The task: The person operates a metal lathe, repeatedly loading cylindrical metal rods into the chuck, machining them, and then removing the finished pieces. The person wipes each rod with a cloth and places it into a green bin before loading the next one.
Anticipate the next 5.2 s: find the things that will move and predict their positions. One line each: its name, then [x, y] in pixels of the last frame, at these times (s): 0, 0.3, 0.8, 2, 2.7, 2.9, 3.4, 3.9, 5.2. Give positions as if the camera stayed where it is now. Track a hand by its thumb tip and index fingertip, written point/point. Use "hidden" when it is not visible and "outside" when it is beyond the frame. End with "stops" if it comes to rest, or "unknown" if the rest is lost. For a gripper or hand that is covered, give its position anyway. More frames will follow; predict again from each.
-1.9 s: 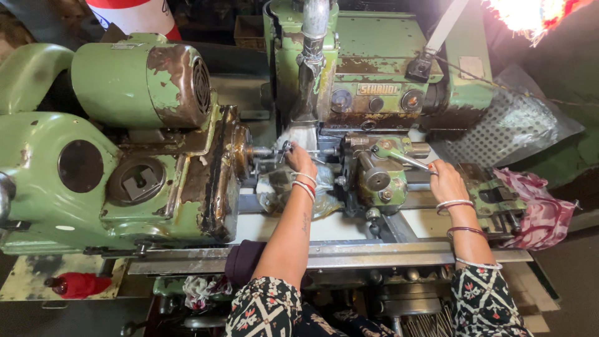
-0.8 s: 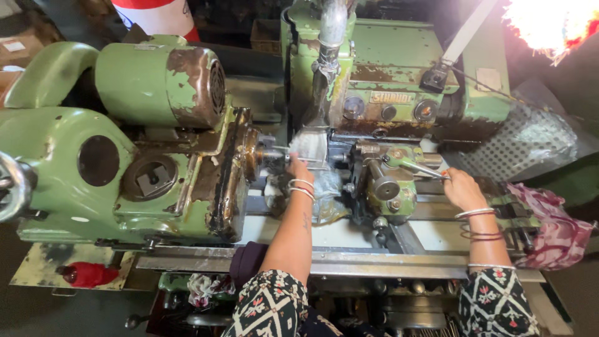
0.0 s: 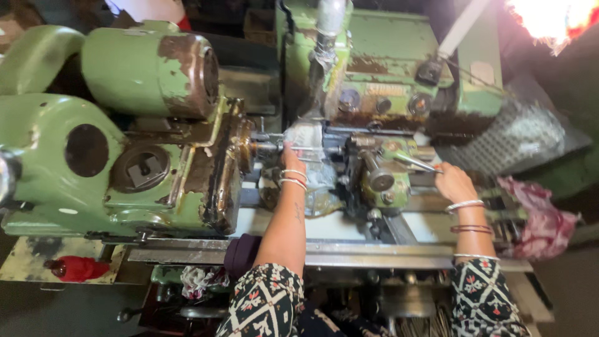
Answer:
cylindrical steel rod: [310, 159] [307, 162] hidden outside outside outside hidden hidden hidden
ring-shaped metal drive dog: hidden hidden hidden outside [214, 300] [221, 293] [237, 293] [202, 316] outside
left hand: [281, 134]/[289, 136] [280, 136]/[288, 137] [317, 141]/[313, 151] outside outside outside outside outside outside
right hand: [439, 173]/[435, 169] [432, 181]/[433, 176] [477, 264]/[471, 262] [201, 321]/[198, 328] [204, 314]/[204, 317] [230, 295]/[230, 300] [247, 297]/[247, 303] [210, 321]/[210, 324] outside

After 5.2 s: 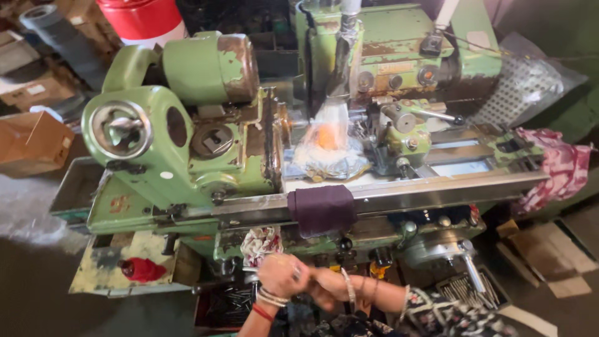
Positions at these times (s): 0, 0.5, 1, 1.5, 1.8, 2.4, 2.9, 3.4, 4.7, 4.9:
cylindrical steel rod: hidden hidden hidden hidden hidden [355, 100] [342, 111] [352, 111] hidden hidden
cylindrical steel rod: [296, 272] [282, 254] [263, 246] [288, 217] [304, 208] [326, 103] [357, 121] [355, 119] [350, 118] [349, 117]
ring-shaped metal drive dog: [297, 272] [282, 254] [263, 246] [288, 217] [304, 208] [326, 103] [336, 108] [330, 109] stops
small metal hex key: hidden [350, 247] [431, 177] [458, 168] [467, 163] [485, 102] hidden hidden hidden hidden
left hand: [305, 264]/[297, 269] [299, 245]/[282, 257] [274, 232]/[265, 250] [300, 201]/[290, 217] [316, 194]/[305, 208] [342, 98]/[340, 112] [339, 95]/[342, 102] [333, 101]/[336, 107] [330, 101]/[330, 106] [330, 100]/[331, 105]
right hand: [304, 269]/[316, 287] [354, 239]/[355, 246] [426, 179]/[424, 182] [451, 168]/[449, 172] [461, 164]/[458, 168] [476, 108]/[476, 106] [456, 108]/[453, 105] stops

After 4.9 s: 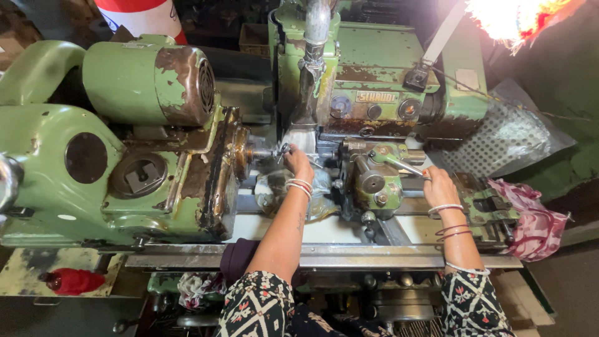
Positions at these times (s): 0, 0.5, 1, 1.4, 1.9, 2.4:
cylindrical steel rod: hidden [315, 156] [305, 169] stops
cylindrical steel rod: [310, 162] [311, 160] [300, 160] stops
left hand: [289, 141]/[292, 144] [288, 137]/[293, 143] [279, 140]/[285, 144] stops
right hand: [428, 176]/[426, 171] [426, 175]/[424, 174] [430, 170]/[428, 167] [430, 171]/[426, 170] [426, 177]/[424, 176] [488, 208]/[487, 187]

